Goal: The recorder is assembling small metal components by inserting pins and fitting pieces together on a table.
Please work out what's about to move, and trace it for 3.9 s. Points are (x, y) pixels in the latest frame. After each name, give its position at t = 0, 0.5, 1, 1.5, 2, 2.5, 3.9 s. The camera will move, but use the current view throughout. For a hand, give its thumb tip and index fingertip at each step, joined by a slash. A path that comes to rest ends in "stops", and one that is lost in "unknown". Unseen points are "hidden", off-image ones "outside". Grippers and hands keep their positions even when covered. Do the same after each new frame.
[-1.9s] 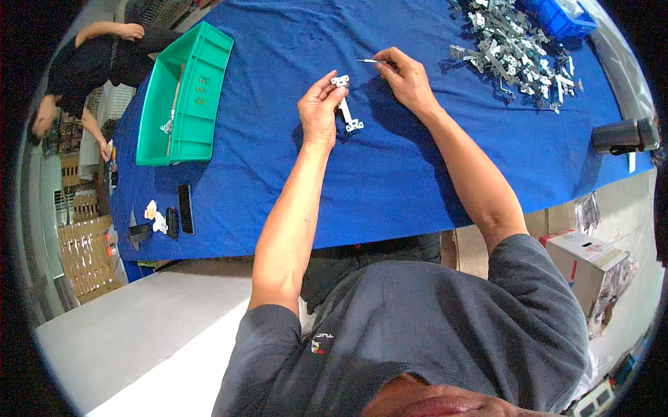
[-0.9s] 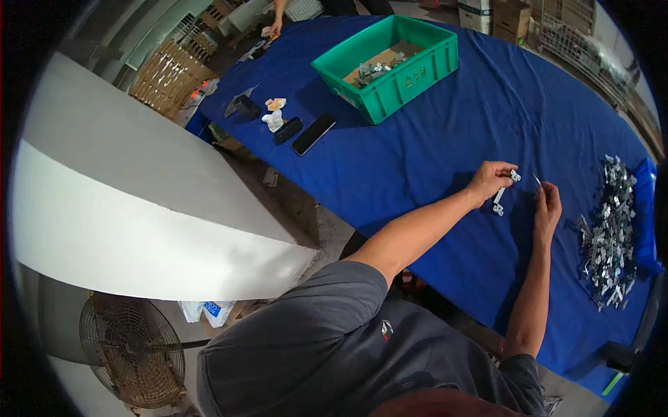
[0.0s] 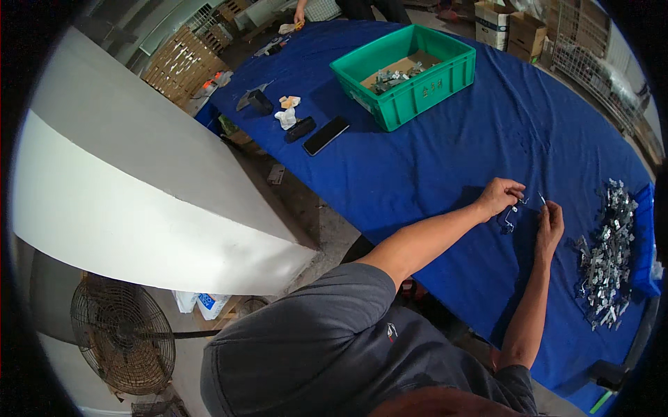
silver metal bracket: (511, 213) (508, 209) (507, 211) (508, 212) (507, 211) (509, 207) (498, 198)
left hand: (515, 202)/(524, 189) (514, 201)/(523, 188) (515, 202)/(522, 188) (516, 204)/(523, 188) (516, 205)/(524, 190) (519, 196)/(522, 185) (504, 183)/(510, 173)

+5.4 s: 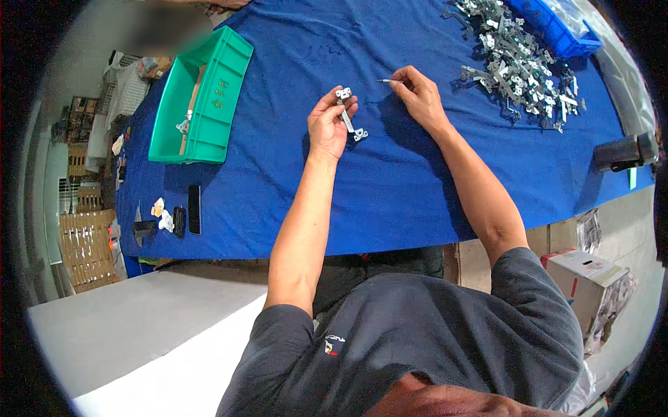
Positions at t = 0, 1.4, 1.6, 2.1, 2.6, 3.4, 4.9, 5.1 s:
silver metal bracket: (347, 117) (357, 89) (354, 85) (368, 90) (371, 90) (371, 90) hidden (377, 90)
thin metal pin: (389, 81) (397, 69) (407, 66) (410, 67) (405, 65) (403, 67) (415, 63) (415, 65)
left hand: (342, 106)/(341, 88) (359, 73)/(359, 62) (359, 71)/(359, 57) (372, 73)/(375, 62) stops
right hand: (393, 82)/(396, 78) (403, 64)/(403, 66) (412, 61)/(411, 61) (409, 68)/(408, 66) (414, 61)/(410, 72) (408, 65)/(409, 70) (421, 63)/(415, 67) (422, 64)/(415, 67)

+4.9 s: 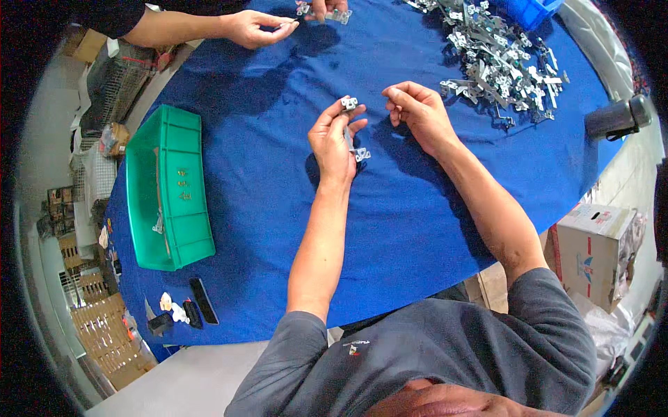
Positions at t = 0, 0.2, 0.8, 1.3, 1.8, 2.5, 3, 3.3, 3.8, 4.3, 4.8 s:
silver metal bracket: hidden (350, 137) (351, 136) (350, 137) (350, 136) (351, 137) (351, 136) (349, 137) (349, 136) (349, 137) (332, 131)

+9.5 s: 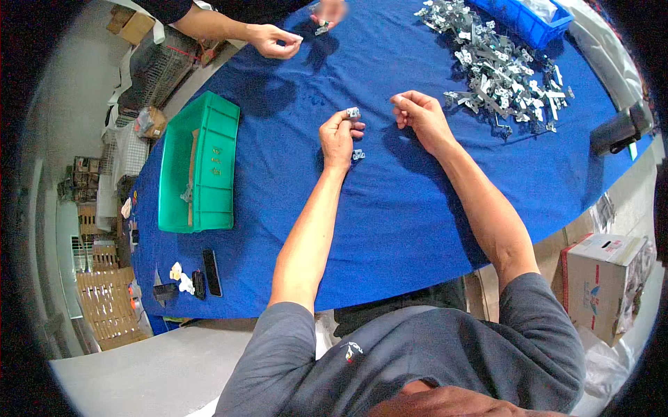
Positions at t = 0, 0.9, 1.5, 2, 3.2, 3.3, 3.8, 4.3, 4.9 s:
silver metal bracket: (353, 134) (355, 133) (345, 144) (355, 140) (357, 129) (356, 129) (359, 142) (341, 173) (345, 168)
silver metal bracket: (322, 24) (322, 24) (322, 24) (363, 42) (354, 83) (354, 83) (356, 100) (319, 118) (321, 116)
left hand: (348, 119)/(357, 110) (353, 117)/(359, 108) (338, 126)/(339, 112) (348, 122)/(348, 107) (343, 117)/(342, 102) (344, 116)/(343, 102) (352, 128)/(357, 114) (334, 158)/(335, 143) (335, 154)/(340, 140)
right hand: (397, 98)/(394, 102) (398, 96)/(394, 101) (365, 69)/(370, 65) (386, 46)/(387, 41) (365, 47)/(373, 44) (380, 49)/(389, 44) (376, 91)/(388, 86) (327, 103)/(352, 97) (391, 118)/(393, 123)

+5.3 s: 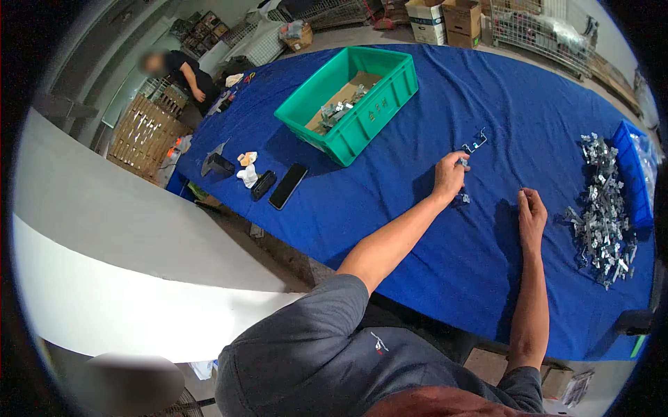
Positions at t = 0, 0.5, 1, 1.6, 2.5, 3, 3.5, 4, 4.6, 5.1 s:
silver metal bracket: (461, 181) (485, 200) hidden hidden (483, 200) (487, 202) (488, 204) (497, 209) (503, 215) (507, 212)
left hand: (460, 166)/(469, 158) (488, 185)/(495, 173) (498, 183)/(504, 176) (510, 186)/(511, 180) (502, 185)/(504, 182) (497, 185)/(501, 180) (499, 187)/(501, 181) (503, 196)/(508, 188) (510, 206)/(511, 187) (510, 212)/(514, 187)
right hand: (522, 192)/(520, 193) (528, 196)/(525, 191) (533, 201)/(531, 195) (532, 199)/(531, 194) (523, 203)/(525, 198) (518, 198)/(521, 196) (513, 200)/(516, 198) (514, 199)/(515, 196) (514, 203)/(514, 194) (517, 208)/(517, 196)

